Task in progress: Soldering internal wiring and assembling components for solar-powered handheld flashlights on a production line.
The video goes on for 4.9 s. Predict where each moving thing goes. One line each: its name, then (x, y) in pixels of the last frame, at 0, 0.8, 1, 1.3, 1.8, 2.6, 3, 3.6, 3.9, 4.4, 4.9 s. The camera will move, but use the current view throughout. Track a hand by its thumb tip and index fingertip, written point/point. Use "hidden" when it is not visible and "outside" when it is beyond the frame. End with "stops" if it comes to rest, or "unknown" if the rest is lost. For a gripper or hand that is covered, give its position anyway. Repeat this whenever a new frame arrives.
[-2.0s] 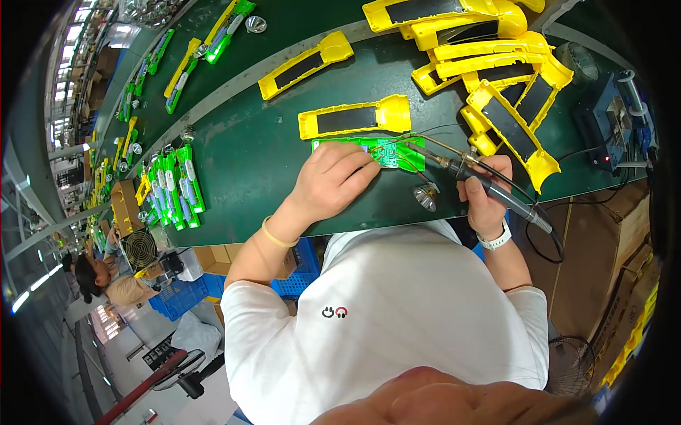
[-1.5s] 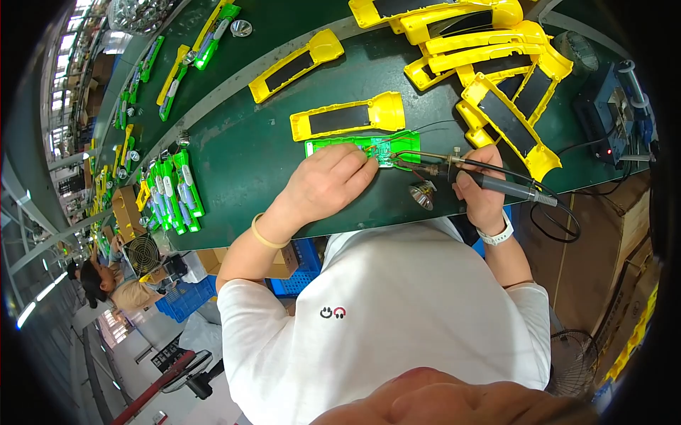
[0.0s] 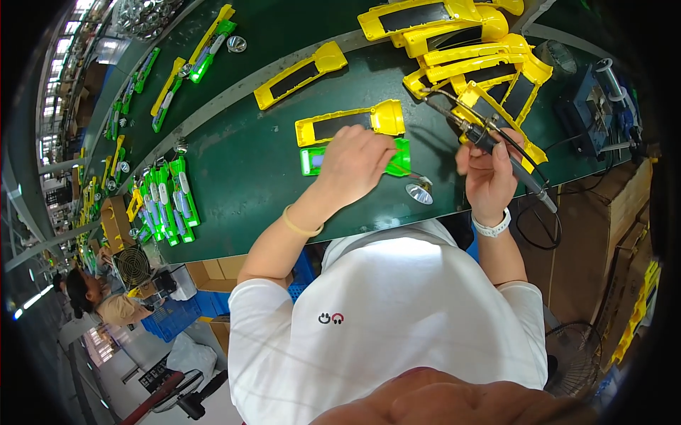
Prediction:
soldering iron with solder feeder: (498, 151) (446, 132) (461, 138) (449, 129) (467, 114) (451, 132) (456, 132) (418, 145) (403, 146) stops
green flashlight body with battery and reflector: (355, 157) (337, 164) (336, 164) (336, 164) (336, 164) (356, 175) (353, 175) (340, 170) stops
yellow solar panel shell: (349, 123) (349, 123) (349, 123) (349, 123) (349, 123) (367, 144) (362, 142) (353, 136) stops
left hand: (387, 150)/(387, 146) (362, 141)/(364, 135) (362, 139)/(363, 135) (362, 135)/(363, 133) (362, 134)/(363, 132) (358, 150)/(358, 144) (349, 157)/(339, 133) (319, 146)/(319, 140) stops
right hand: (499, 148)/(496, 134) (426, 135)/(441, 127) (438, 138)/(453, 131) (433, 132)/(445, 123) (449, 107)/(459, 100) (438, 125)/(442, 116) (445, 124)/(452, 114) (397, 141)/(414, 133) (385, 146)/(402, 139) stops

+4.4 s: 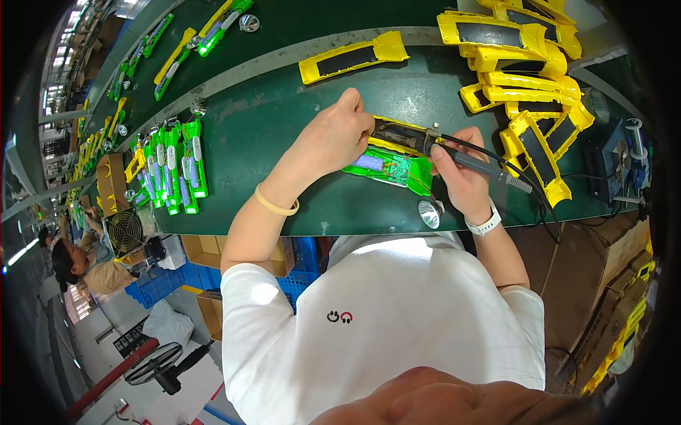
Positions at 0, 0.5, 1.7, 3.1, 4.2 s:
soldering iron with solder feeder: (449, 154) (444, 153) (563, 218) (501, 171) (530, 183)
yellow solar panel shell: (400, 136) (398, 136) outside stops
yellow solar panel shell: (536, 156) (536, 156) (516, 146) (423, 129) (407, 125)
left hand: (364, 136)/(366, 132) (363, 133)/(365, 129) (366, 125)/(365, 118) outside (333, 165)/(328, 146)
right hand: (431, 152)/(445, 148) (428, 153)/(443, 146) (567, 250)/(573, 219) (496, 171)/(493, 157) (534, 180)/(533, 162)

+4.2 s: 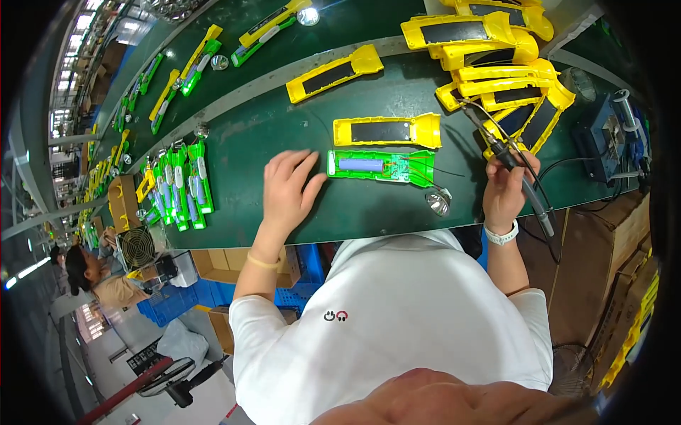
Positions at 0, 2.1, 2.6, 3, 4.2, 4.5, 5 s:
soldering iron with solder feeder: (515, 172) (506, 162) (475, 152) (475, 168) (472, 147) (470, 148) (467, 158)
yellow solar panel shell: (386, 132) (386, 132) (379, 139) (377, 143) (387, 149) stops
green flashlight body with battery and reflector: (381, 167) (383, 169) (357, 167) (358, 170) (358, 170) (358, 170) (374, 179)
left hand: (323, 176)/(316, 158) (424, 166)/(425, 154) (388, 157)/(390, 149) (385, 153)/(388, 149) (393, 164)/(393, 161) (394, 162)/(393, 157) (347, 154)/(345, 147)
right hand: (517, 168)/(516, 151) (500, 154)/(504, 146) (461, 147)/(470, 139) (462, 167)/(472, 161) (461, 141)/(463, 138) (459, 139)/(456, 130) (456, 151)/(464, 147)

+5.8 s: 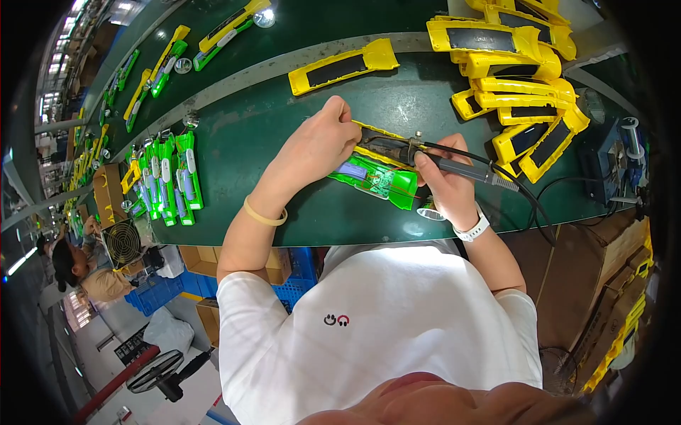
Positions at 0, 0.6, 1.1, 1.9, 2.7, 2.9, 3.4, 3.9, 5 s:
soldering iron with solder feeder: (434, 160) (421, 72) (486, 159) (472, 156) (482, 162) (477, 161) (473, 155) (517, 190) (480, 207)
yellow solar panel shell: (386, 147) (398, 151) (395, 155) (380, 199) (279, 24) stops
yellow solar panel shell: (343, 68) (345, 68) (406, 118) (394, 121) (398, 125) (396, 127) (387, 152) (389, 142) (389, 142)
green flashlight body with battery and reflector: (371, 178) (371, 178) (371, 178) (373, 214) (272, 43) stops
green flashlight body with battery and reflector: outside outside outside outside outside outside (375, 200) (380, 179) (388, 187)
left hand: (350, 144)/(353, 140) (351, 143)/(354, 138) (357, 130)/(360, 121) (337, 220)/(346, 215) outside outside (361, 207)/(379, 176) (324, 187)/(329, 168) (374, 207)/(391, 198)
right hand: (417, 161)/(433, 156) (411, 68)/(408, 54) (479, 150)/(479, 135) (464, 153)/(464, 142) (480, 164)/(472, 149) (478, 167)/(471, 149) (471, 157)/(464, 143) (520, 191)/(515, 170) (467, 204)/(476, 197)

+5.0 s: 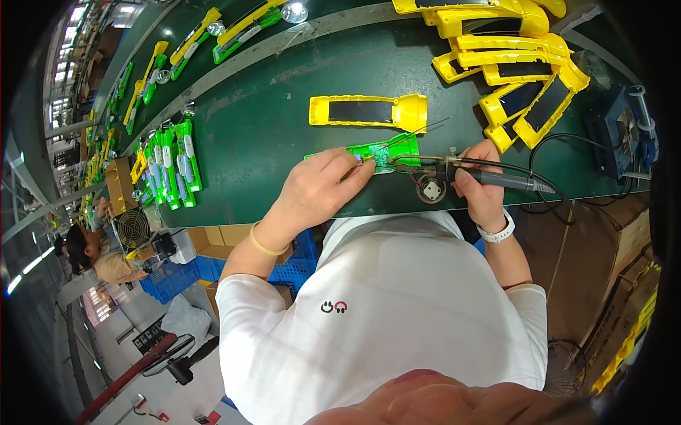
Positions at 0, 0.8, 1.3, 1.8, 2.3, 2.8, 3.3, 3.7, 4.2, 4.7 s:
soldering iron with solder feeder: (470, 175) (483, 135) (463, 111) (478, 159) (475, 170) (466, 135) (468, 133) (452, 145) (415, 140) (456, 151)
yellow solar panel shell: (367, 112) (367, 112) (364, 114) (370, 121) (370, 121) (370, 127) (371, 128) (370, 127) (364, 125) (374, 129)
green flashlight body with battery and reflector: (367, 157) (373, 158) (347, 151) (337, 147) (337, 147) (337, 147) (348, 157) stops
left hand: (354, 178)/(369, 168) (366, 179)/(374, 157) (383, 141)/(382, 136) (369, 135)/(374, 130) (367, 137)/(372, 131) (372, 142)/(374, 139) (360, 145)/(350, 137) (322, 128)/(324, 127) (328, 125)/(329, 119) (329, 123)/(328, 118)
right hand: (455, 173)/(465, 165) (493, 128)/(482, 118) (461, 99)/(454, 92) (461, 154)/(474, 147) (451, 160)/(468, 153) (452, 129)/(460, 121) (452, 124)/(459, 114) (433, 138)/(449, 131) (398, 139)/(414, 133) (444, 145)/(455, 139)

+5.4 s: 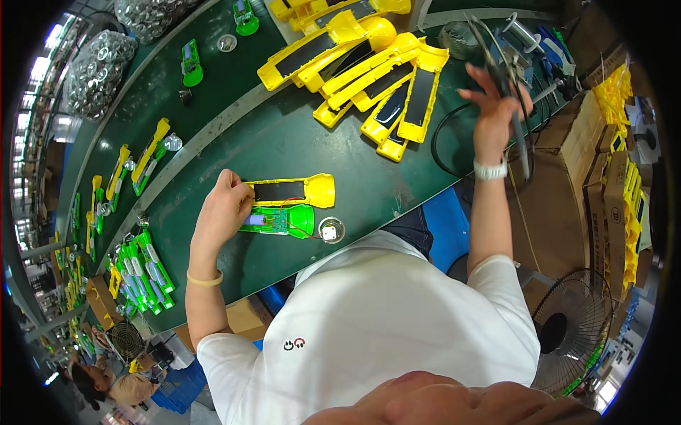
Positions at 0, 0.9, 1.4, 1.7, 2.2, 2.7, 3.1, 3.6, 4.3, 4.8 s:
soldering iron with solder feeder: (508, 101) (410, 160) (356, 151) (355, 155) (366, 164) (360, 154) (407, 159) (397, 193) (391, 203) (417, 185)
yellow solar panel shell: (286, 191) (282, 228) (173, 132) (146, 96) (134, 111) stops
yellow solar panel shell: (422, 93) (326, 149) (291, 145) (288, 149) (285, 154) (280, 173) stops
green flashlight body with battery and reflector: (273, 221) (270, 245) (172, 150) (146, 107) (139, 124) stops
green flashlight body with battery and reflector: (191, 64) (191, 64) (191, 64) (191, 64) (185, 72) (289, 207) (297, 207) stops
left hand: (248, 200)/(249, 196) (264, 248)/(256, 222) (184, 168)/(162, 161) (148, 122)/(136, 115) (188, 83)/(201, 64) (277, 220)/(268, 184) (266, 232)/(262, 217) (298, 218)/(302, 209) stops
right hand: (514, 106)/(511, 81) (427, 178)/(420, 140) (353, 159)/(355, 141) (354, 162)/(357, 144) (346, 162)/(348, 147) (347, 150)/(344, 138) (413, 159)/(404, 142) (388, 191)/(396, 182) (371, 205)/(385, 195) (403, 180)/(409, 174)

